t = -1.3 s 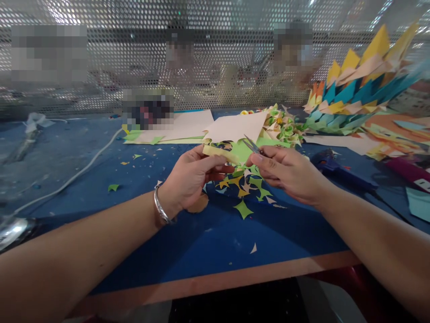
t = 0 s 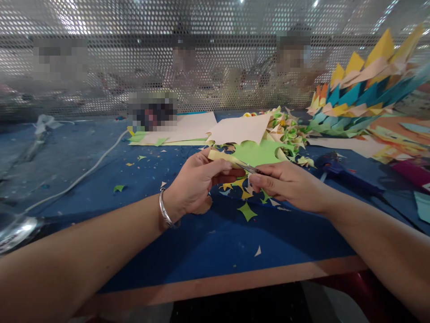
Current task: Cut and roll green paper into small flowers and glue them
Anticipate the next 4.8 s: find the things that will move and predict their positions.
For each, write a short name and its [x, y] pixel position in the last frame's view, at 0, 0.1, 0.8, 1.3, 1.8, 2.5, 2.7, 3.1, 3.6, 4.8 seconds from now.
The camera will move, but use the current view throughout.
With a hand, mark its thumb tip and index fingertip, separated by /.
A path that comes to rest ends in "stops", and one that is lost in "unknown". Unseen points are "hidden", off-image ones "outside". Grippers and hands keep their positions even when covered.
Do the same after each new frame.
pale yellow paper strip: [225, 158] [225, 158] [225, 160] [227, 163] [229, 166] [231, 169] [232, 170] [235, 169] [236, 170] [238, 174]
left hand: [237, 165]/[236, 161] [236, 167]/[237, 161] [240, 167]/[239, 166] [243, 171]/[241, 169] [246, 174]/[242, 172] [248, 179]/[246, 177] [249, 180]/[245, 179] [242, 174]/[243, 175] [246, 176]/[243, 177] [247, 180]/[249, 182]
right hand: [249, 177]/[256, 194] [249, 177]/[257, 194] [249, 176]/[261, 195] [249, 179]/[264, 197] [247, 183]/[265, 198] [247, 182]/[267, 198] [248, 182]/[267, 200] [249, 181]/[267, 197] [249, 182]/[266, 197] [248, 183]/[269, 195]

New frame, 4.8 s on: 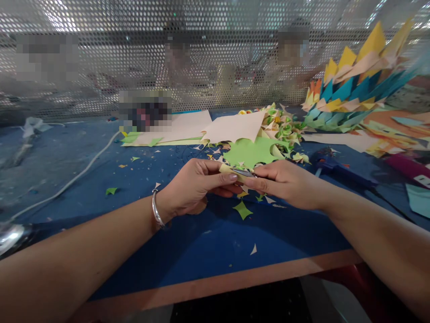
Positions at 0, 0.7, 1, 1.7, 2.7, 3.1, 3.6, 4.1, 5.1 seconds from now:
red-handled thread snips: [250, 175] [250, 175] [250, 177] [250, 178] [248, 180] [248, 180] [249, 177] [263, 159] [251, 179]
pale yellow paper strip: [232, 173] [236, 179] [238, 181] [241, 184] [244, 190] [246, 192] [231, 190] hidden hidden
left hand: [240, 178]/[243, 181] [239, 180]/[245, 183] [240, 180]/[244, 186] [239, 184]/[243, 191] [239, 186]/[240, 195] [239, 187]/[240, 195] [235, 180]/[227, 193] [214, 172]/[224, 170] [215, 175]/[220, 178]
right hand: [241, 182]/[264, 193] [240, 185]/[265, 195] [240, 187]/[266, 195] [240, 187]/[267, 196] [238, 191]/[266, 197] [239, 191]/[266, 197] [239, 187]/[263, 195] [245, 167]/[274, 176] [243, 187]/[262, 186]

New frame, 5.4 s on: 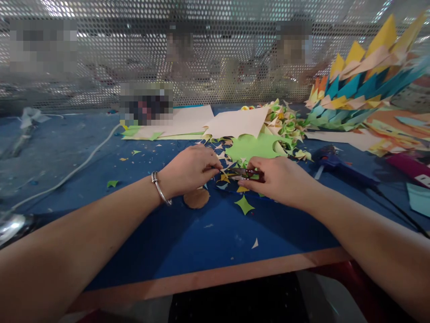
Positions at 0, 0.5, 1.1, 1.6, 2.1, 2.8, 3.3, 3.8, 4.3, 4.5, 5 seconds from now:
red-handled thread snips: [250, 175] [249, 174] [249, 173] [248, 171] [244, 190] [247, 201] stops
thin yellow-green paper sliver: hidden hidden hidden [222, 162] [212, 132] [243, 170] [243, 169] [243, 167] [243, 163] [244, 164] [242, 167]
left hand: [217, 170]/[221, 173] [217, 170]/[223, 173] [219, 171]/[223, 173] [218, 163]/[222, 167] [215, 139]/[213, 142] [238, 168]/[244, 174] [238, 171]/[247, 166] [242, 173]/[237, 155] [243, 172]/[234, 149] stops
right hand: [240, 182]/[255, 180] [239, 180]/[257, 179] [238, 180]/[257, 178] [239, 179]/[258, 179] [236, 198]/[249, 193] [247, 176]/[249, 173] [249, 172]/[252, 176] [245, 171]/[248, 177] [239, 174]/[245, 165] [240, 172]/[245, 162] [241, 171]/[249, 170]

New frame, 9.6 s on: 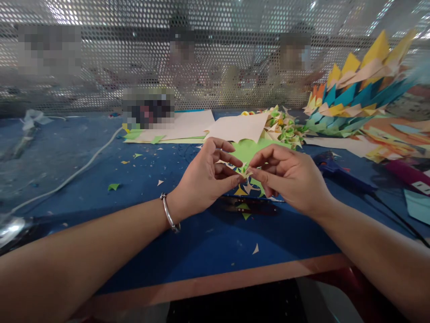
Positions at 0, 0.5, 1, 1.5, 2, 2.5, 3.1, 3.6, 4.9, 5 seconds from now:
thin yellow-green paper sliver: [247, 170] [244, 167] [241, 170] [242, 168] [241, 170] [242, 172] [242, 175] [242, 177] [245, 180] [244, 180]
left hand: [245, 180]/[230, 154] [242, 175]/[227, 152] [241, 174]/[224, 152] [242, 170]/[232, 175] [244, 170]/[241, 176] [242, 171]/[242, 176] [243, 182]/[245, 190] [245, 183]/[246, 193] [244, 194]/[245, 203] [241, 195]/[245, 203]
right hand: [243, 177]/[252, 169] [241, 178]/[246, 174] [240, 179]/[246, 179] [245, 173]/[249, 176] [243, 180]/[243, 184] [243, 182]/[243, 185] [239, 182]/[248, 180] [238, 184]/[246, 180] [241, 182]/[248, 182] [241, 182]/[249, 182]

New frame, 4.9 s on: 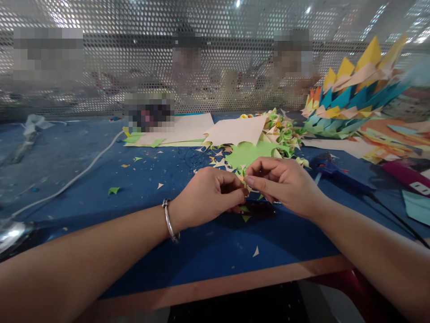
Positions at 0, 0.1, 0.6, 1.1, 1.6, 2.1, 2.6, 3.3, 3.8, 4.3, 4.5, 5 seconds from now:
thin yellow-green paper sliver: [244, 182] [244, 182] [244, 179] [240, 169] [239, 168] [237, 167] [237, 165] [239, 167] [209, 140] [199, 134] [198, 132] [208, 115]
left hand: [243, 196]/[245, 205] [241, 198]/[244, 205] [250, 186]/[239, 173] [244, 171]/[231, 163] [241, 169]/[232, 163] [231, 164]/[221, 155] [231, 165]/[221, 153] [235, 167]/[224, 155] [217, 147]/[203, 139] [206, 142]/[193, 134] [204, 139]/[190, 134] [215, 120]/[201, 112]
right hand: [241, 185]/[248, 185] [240, 184]/[249, 184] [242, 180]/[248, 181] [243, 173]/[247, 177] [242, 175]/[244, 182] [246, 169]/[247, 174] [247, 166]/[248, 171] [246, 167]/[247, 171] [249, 168]/[249, 172] [255, 158]/[254, 162] [261, 147]/[261, 152] [264, 158]/[267, 165]

